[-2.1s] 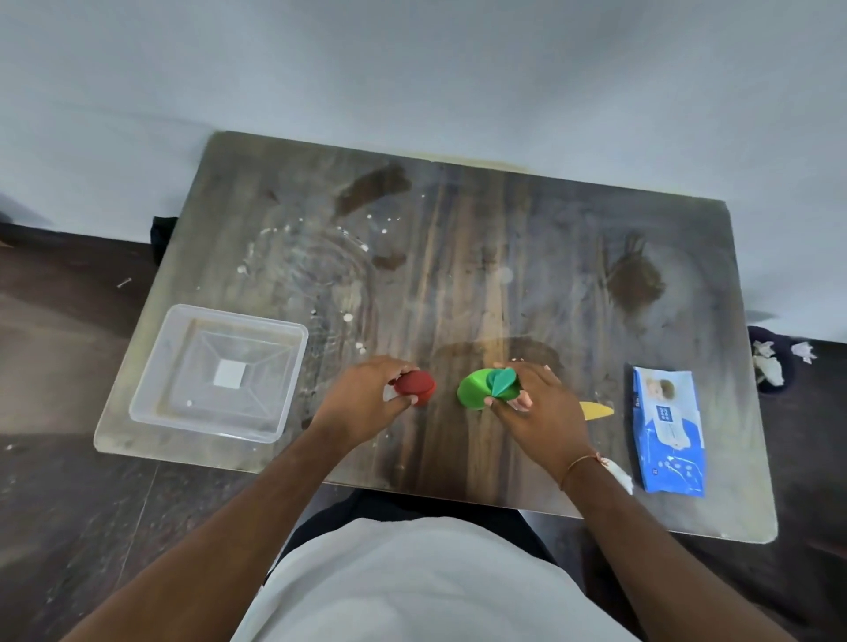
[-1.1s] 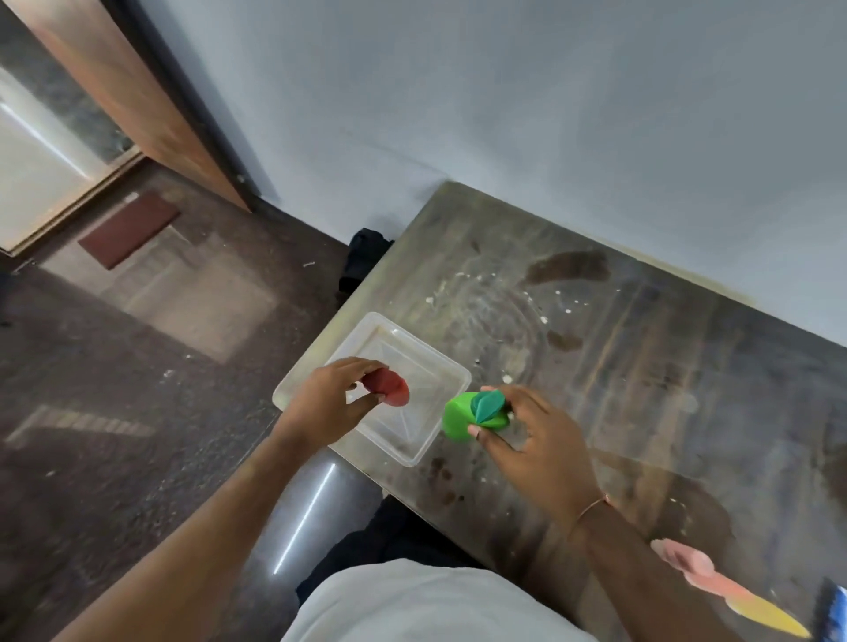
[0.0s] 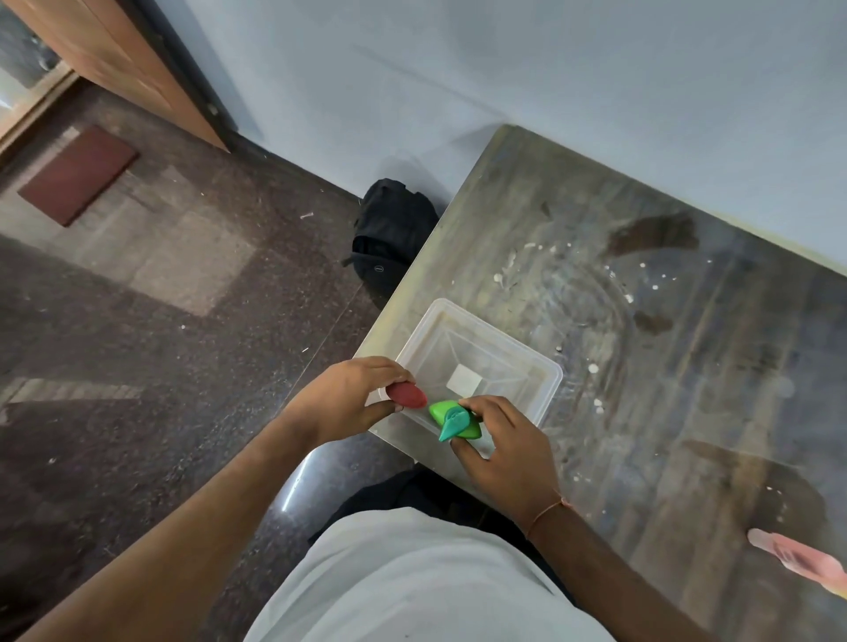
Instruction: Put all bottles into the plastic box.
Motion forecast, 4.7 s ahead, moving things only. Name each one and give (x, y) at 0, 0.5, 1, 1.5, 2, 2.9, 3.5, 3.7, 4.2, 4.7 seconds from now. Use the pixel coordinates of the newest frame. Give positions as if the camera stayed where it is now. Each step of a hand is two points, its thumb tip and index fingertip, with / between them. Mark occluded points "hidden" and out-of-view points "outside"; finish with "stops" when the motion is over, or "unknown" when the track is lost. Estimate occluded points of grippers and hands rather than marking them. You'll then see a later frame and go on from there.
green pump bottle: (454, 420) (443, 416) (442, 417) (439, 417) (435, 412) stops
small pink-capped bottle: (789, 552) (789, 552) (789, 552) (789, 552) (789, 552) (789, 552) (789, 552) (793, 551) (708, 497) (512, 449)
peach tube: (828, 580) (828, 580) (828, 580) (828, 580) (828, 580) (828, 580) (828, 580) (821, 571) (771, 524) (574, 458)
left hand: (400, 406)/(411, 381) (389, 404)/(404, 376) (393, 403)/(407, 375) (393, 411)/(408, 378) (372, 460)/(351, 385) (712, 580)/(727, 532) (829, 583)/(846, 555) (826, 576)/(833, 553) (738, 525)/(727, 495) (532, 467)/(516, 453)
right hand: (454, 437)/(462, 409) (439, 438)/(450, 408) (441, 437)/(449, 407) (438, 441)/(448, 403) (472, 457)/(492, 399) (751, 595)/(775, 542) outside outside (818, 555)/(811, 542) (610, 478)/(597, 465)

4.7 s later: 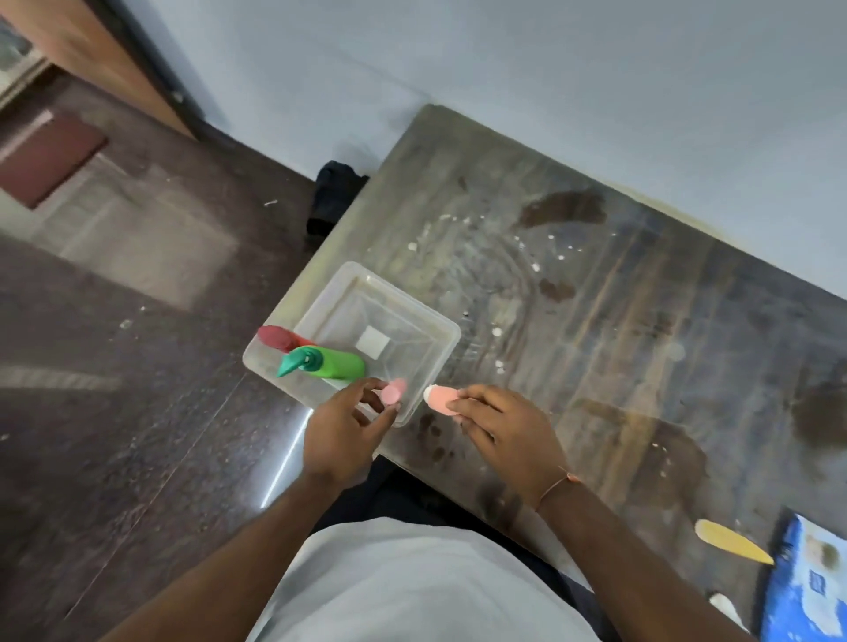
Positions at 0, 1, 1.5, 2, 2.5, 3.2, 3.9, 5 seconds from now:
small pink-capped bottle: (390, 393) (357, 385) stops
peach tube: (443, 400) (375, 401) (377, 400) (379, 392) stops
yellow tube: (732, 540) (732, 540) (732, 540) (732, 540) (732, 540) (732, 540) (724, 540) (430, 411)
left hand: (399, 405)/(385, 392) (360, 392)/(346, 391) (358, 401)/(346, 384) (380, 429)/(377, 429) (501, 456)/(506, 427) (755, 563)/(759, 526) (748, 549)/(739, 532) (431, 438)/(419, 427)
right hand: (466, 413)/(456, 401) (379, 399)/(369, 394) (384, 403)/(370, 384) (416, 407)/(403, 381) (524, 456)/(523, 424) (768, 581)/(776, 552) (764, 568)/(761, 554) (454, 423)/(439, 411)

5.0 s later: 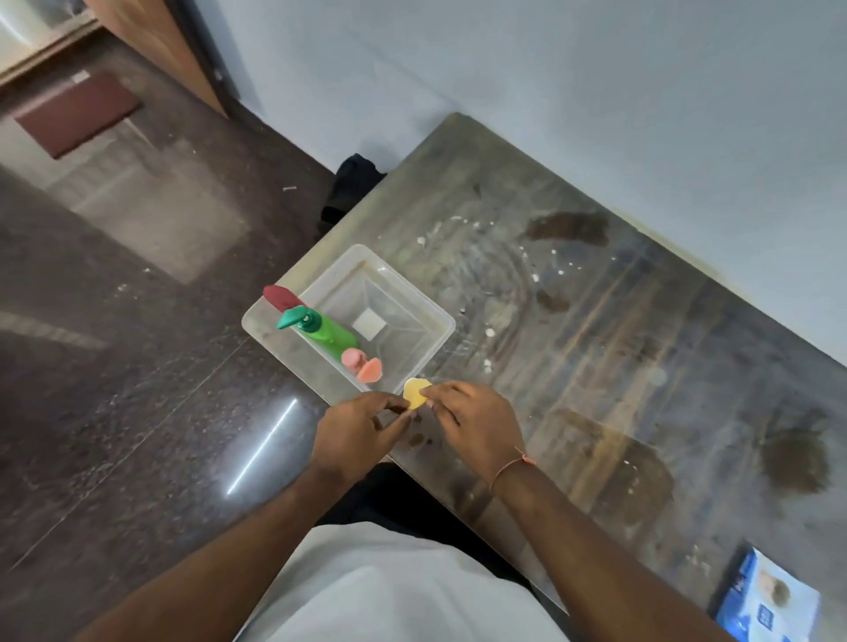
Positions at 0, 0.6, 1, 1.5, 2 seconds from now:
yellow tube: (416, 392) (382, 380) stops
left hand: (413, 414)/(403, 403) (377, 390)/(373, 381) (372, 389)/(368, 383) (379, 406)/(362, 427) (507, 458)/(511, 425)
right hand: (437, 404)/(424, 391) (397, 377)/(387, 367) (391, 378)/(382, 369) (409, 396)/(410, 365) (532, 465)/(543, 423)

